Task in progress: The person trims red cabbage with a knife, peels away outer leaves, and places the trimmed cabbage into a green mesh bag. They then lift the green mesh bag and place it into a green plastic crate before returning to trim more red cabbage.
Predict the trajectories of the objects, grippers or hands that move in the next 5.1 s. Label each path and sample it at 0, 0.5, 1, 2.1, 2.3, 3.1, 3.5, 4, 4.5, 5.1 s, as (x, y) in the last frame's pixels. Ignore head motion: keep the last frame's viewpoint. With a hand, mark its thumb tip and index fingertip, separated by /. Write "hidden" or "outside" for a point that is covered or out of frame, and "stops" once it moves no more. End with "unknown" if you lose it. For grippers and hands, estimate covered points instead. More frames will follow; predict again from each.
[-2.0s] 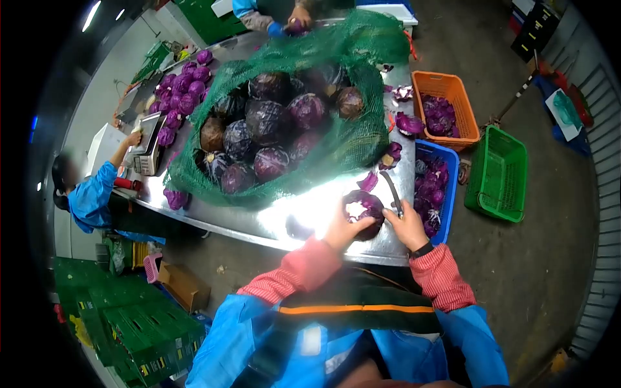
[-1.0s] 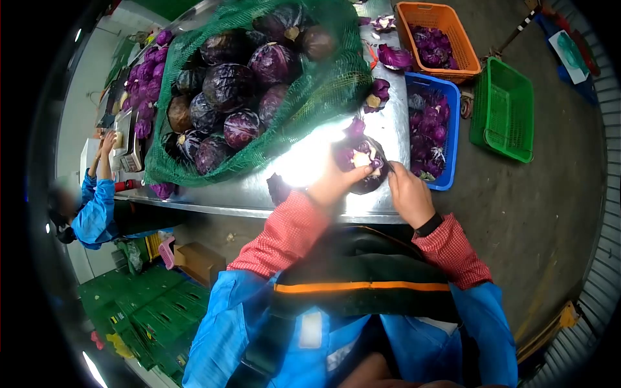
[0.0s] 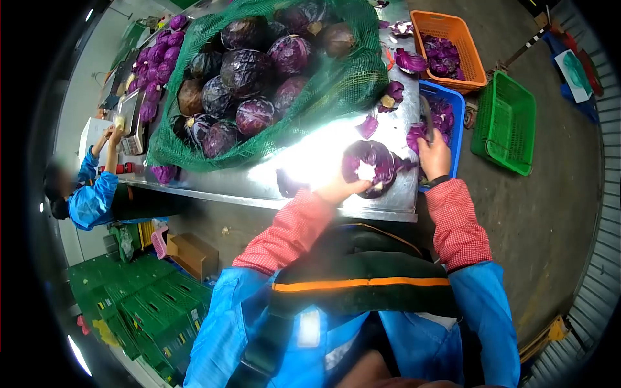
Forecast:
red cabbage head: (369, 168) (382, 169) (384, 168) (359, 169) (356, 169) (356, 159) (359, 158) (354, 164) (361, 161) (371, 151)
curved knife: (428, 120) (395, 143) hidden (378, 144) (376, 122) (399, 122) (410, 122) (386, 130) (378, 139) (399, 130)
left hand: (376, 185)/(363, 145) (394, 180)/(372, 136) (393, 184)/(376, 129) (369, 171)/(354, 142) (362, 165)/(347, 147) (363, 159)/(337, 142) (371, 161)/(343, 141) (360, 175)/(343, 142) (373, 171)/(350, 139) (374, 160)/(347, 119)
right hand: (420, 137)/(426, 134) (386, 169)/(402, 152) (405, 158)/(409, 148) (383, 155)/(390, 155) (382, 141)/(389, 142) (402, 169)/(406, 166) (411, 139)/(415, 130) (384, 155)/(389, 143) (388, 156)/(396, 151) (400, 154)/(406, 148)

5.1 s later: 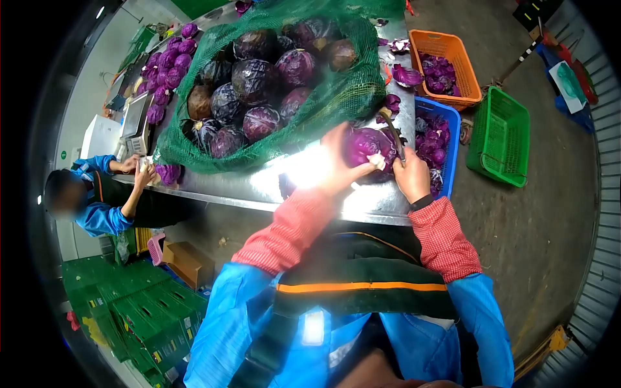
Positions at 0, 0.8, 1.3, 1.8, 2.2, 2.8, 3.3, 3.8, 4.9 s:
red cabbage head: (369, 153) (362, 170) (360, 171) (362, 164) (375, 157) (387, 154) (370, 160) (382, 154) (379, 154)
curved knife: (395, 137) (366, 141) (378, 145) (389, 150) (394, 148) (385, 141) (378, 136) hidden (393, 137)
left hand: (372, 162)/(348, 124) (365, 196)/(347, 142) (361, 192)/(345, 149) (373, 181)/(341, 149) (383, 171)/(359, 131) (397, 175)/(378, 133) (378, 181)/(354, 137) (388, 171)/(366, 131) (379, 173)/(365, 128)
right hand: (397, 160)/(402, 154) (361, 154)/(371, 140) (403, 138)/(409, 143) (388, 165)/(389, 161) (405, 167)/(408, 170) (422, 145)/(422, 146) (385, 155)/(391, 152) (413, 158)/(415, 162) (388, 149)/(400, 137)

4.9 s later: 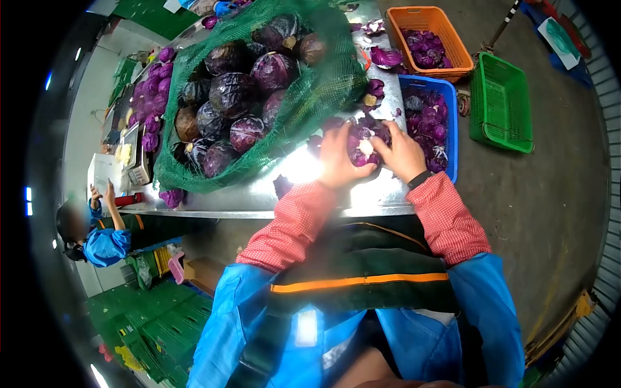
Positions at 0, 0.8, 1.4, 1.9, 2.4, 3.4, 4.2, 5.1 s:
red cabbage head: (366, 145) (340, 160) (342, 163) (347, 157) (328, 166) (321, 167) (345, 140) (347, 143)
curved knife: (378, 125) (379, 128) (364, 150) (344, 141) hidden hidden (366, 143) (356, 121)
curled purple cabbage leaf: hidden (371, 157) (347, 171) (347, 171) (347, 171) (347, 171) hidden hidden
broad purple cabbage leaf: hidden hidden hidden hidden (353, 133) (376, 109) (391, 111) (391, 111)
left hand: (370, 165)/(347, 121) (342, 181)/(321, 138) (352, 164)/(316, 133) (357, 165)/(331, 129) (338, 175)/(313, 144) (302, 164)/(316, 161) (356, 150)/(324, 122) (355, 157)/(328, 123)
right hand: (375, 139)/(387, 124) (378, 147)/(388, 140) (384, 159)/(394, 157) (349, 156)/(355, 131) (360, 145)/(373, 131) (379, 130)/(398, 107) (377, 156)/(383, 155) (363, 140)/(377, 131)

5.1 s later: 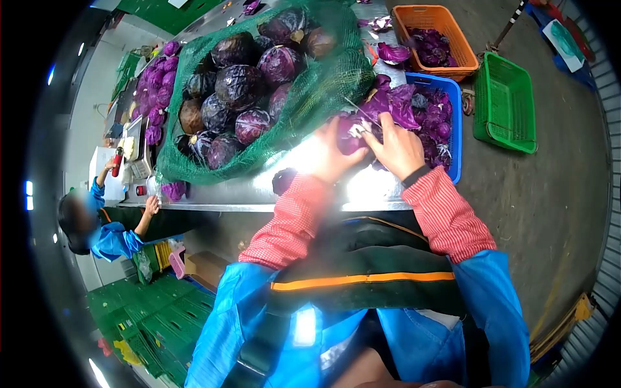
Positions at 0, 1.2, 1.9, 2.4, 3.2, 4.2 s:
red cabbage head: (354, 136) (349, 150) (315, 170) (322, 168) (322, 162) (330, 168)
curved knife: (364, 114) (365, 148) (345, 141) (333, 138) (319, 142) (356, 146)
left hand: (362, 150)/(335, 116) (354, 169)/(332, 130) (324, 186)/(308, 148) (330, 174)/(312, 145) (314, 159)/(312, 148) (309, 153)/(341, 141)
right hand: (370, 133)/(385, 124) (390, 159)/(398, 162) (365, 134)/(378, 117) (340, 149)/(347, 142) (333, 171)/(342, 151) (351, 159)/(359, 138)

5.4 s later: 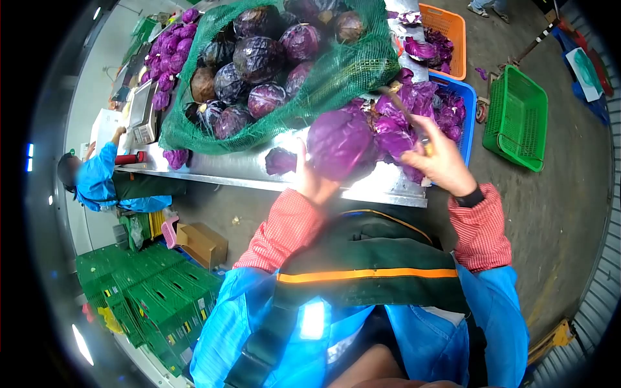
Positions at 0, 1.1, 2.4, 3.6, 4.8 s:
red cabbage head: (340, 144) (359, 132) (340, 152) (344, 154) (346, 153)
curved knife: (406, 115) (380, 135) (376, 121) (345, 137) (371, 159)
left hand: (295, 136)/(343, 128) (378, 145)/(344, 117) (346, 163)/(330, 132) (357, 163)/(339, 124) (355, 159)/(335, 124)
right hand: (402, 152)/(408, 122) (392, 146)/(398, 147) (379, 134)/(390, 124) (356, 144)/(362, 133) (394, 174)/(403, 176)

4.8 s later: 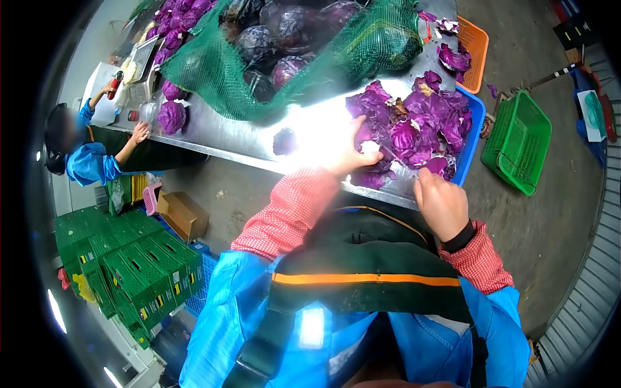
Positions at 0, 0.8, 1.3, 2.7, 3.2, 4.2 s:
red cabbage head: (370, 147) (372, 148) (371, 153) (360, 154) (354, 152) (196, 131)
curved knife: (399, 160) hidden hidden hidden (478, 94) (330, 122)
left hand: (379, 155)/(363, 115) (382, 159)/(371, 117) (370, 170)/(368, 122) (331, 131)/(345, 124) (322, 128)/(361, 128) (177, 145)/(200, 134)
right hand: (420, 180)/(428, 183) (389, 127)/(392, 126) (392, 114)/(395, 107) (373, 167)/(373, 131) (426, 146)/(436, 119) (331, 144)/(332, 142)

